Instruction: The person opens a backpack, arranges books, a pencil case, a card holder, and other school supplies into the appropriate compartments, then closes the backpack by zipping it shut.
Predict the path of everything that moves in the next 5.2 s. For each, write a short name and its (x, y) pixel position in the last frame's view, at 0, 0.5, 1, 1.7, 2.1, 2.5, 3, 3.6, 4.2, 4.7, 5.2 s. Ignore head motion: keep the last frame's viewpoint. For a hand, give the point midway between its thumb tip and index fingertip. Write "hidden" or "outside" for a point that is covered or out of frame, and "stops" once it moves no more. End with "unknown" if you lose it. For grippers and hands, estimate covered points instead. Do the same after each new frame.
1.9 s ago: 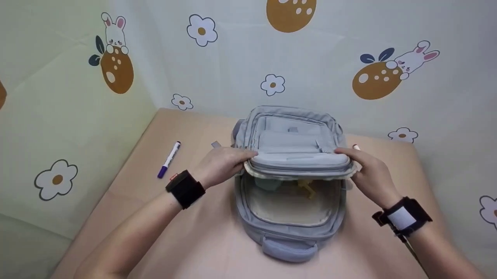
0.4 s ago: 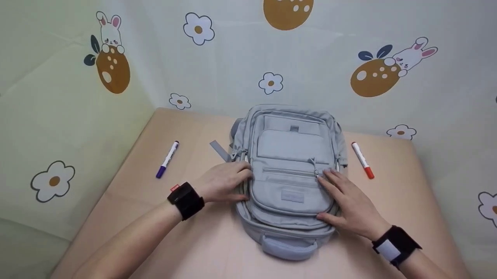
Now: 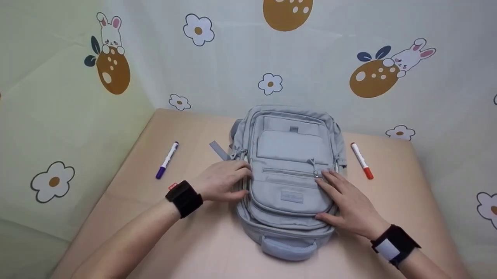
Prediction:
left hand: (247, 184) (237, 152) (240, 151) (241, 153) (239, 155) (239, 160) (238, 170) (239, 169) (238, 170) (237, 186) (237, 181)
right hand: (314, 200) (316, 186) (261, 189) (247, 199) (247, 199) (245, 198) (256, 198) (262, 205) (275, 206) (278, 208) (288, 225)

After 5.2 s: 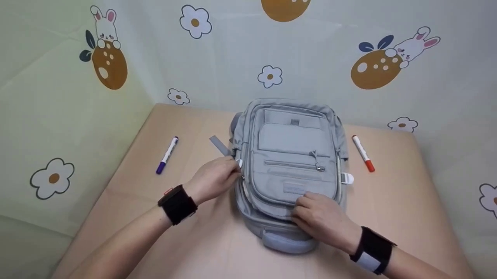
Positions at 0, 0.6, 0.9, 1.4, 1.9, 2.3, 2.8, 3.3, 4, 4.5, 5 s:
left hand: (237, 176) (236, 176) (237, 179) (243, 199) (245, 202) (244, 202) (252, 212) (270, 216) (265, 217) (283, 221) (300, 223)
right hand: (288, 219) (299, 216) (298, 219) (299, 215) (310, 220) (325, 217) (327, 218) (326, 217) (334, 205) stops

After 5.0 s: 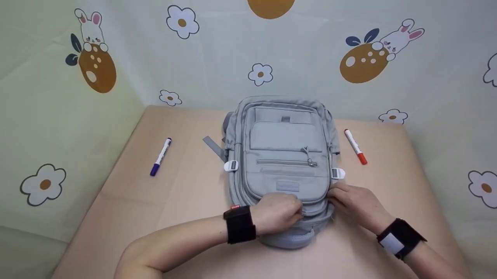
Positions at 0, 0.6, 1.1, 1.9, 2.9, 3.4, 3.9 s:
left hand: (295, 218) (262, 212) (254, 207) (258, 205) (258, 206) (258, 207) (297, 211)
right hand: (325, 201) (326, 200) (323, 201) (284, 217) (320, 213) (335, 199) (334, 199)

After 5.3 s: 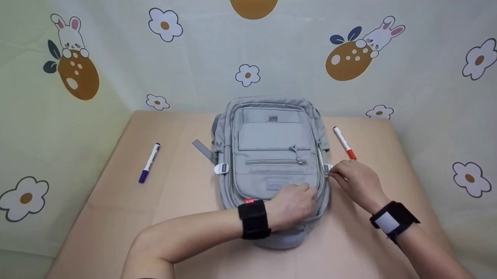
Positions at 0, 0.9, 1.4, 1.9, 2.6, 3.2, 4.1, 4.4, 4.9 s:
left hand: (303, 207) (302, 207) (302, 207) (301, 208) (301, 208) (302, 191) (297, 191) (296, 193) (281, 196)
right hand: (327, 177) (322, 148) (322, 145) (317, 140) (326, 155) (318, 158) (321, 178) stops

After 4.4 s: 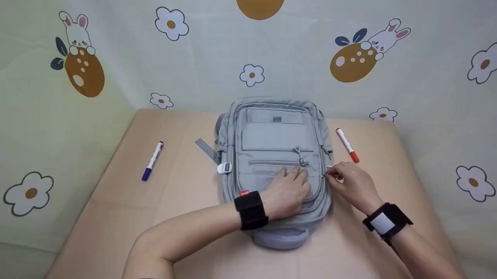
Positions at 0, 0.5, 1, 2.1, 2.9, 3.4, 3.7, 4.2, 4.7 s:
left hand: (299, 194) (283, 196) (283, 197) (270, 196) (268, 195) (254, 194) (244, 191) stops
right hand: (325, 178) (324, 178) (325, 185) (324, 196) (312, 211) (312, 210) (310, 212) (290, 215) (268, 215)

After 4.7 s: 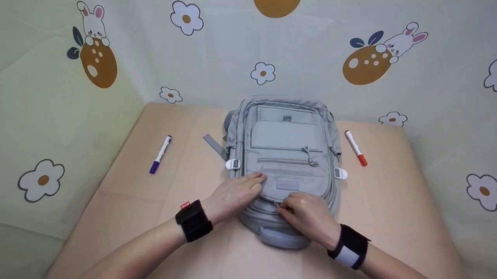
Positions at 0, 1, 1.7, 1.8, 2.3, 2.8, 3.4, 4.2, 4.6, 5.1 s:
left hand: (252, 189) (256, 193) (274, 210) (268, 207) (259, 203) (242, 195) (242, 197) (242, 194) (236, 181) (234, 167)
right hand: (275, 213) (307, 201) (308, 201) (308, 200) (309, 201) (309, 202) (299, 202) (272, 197) stops

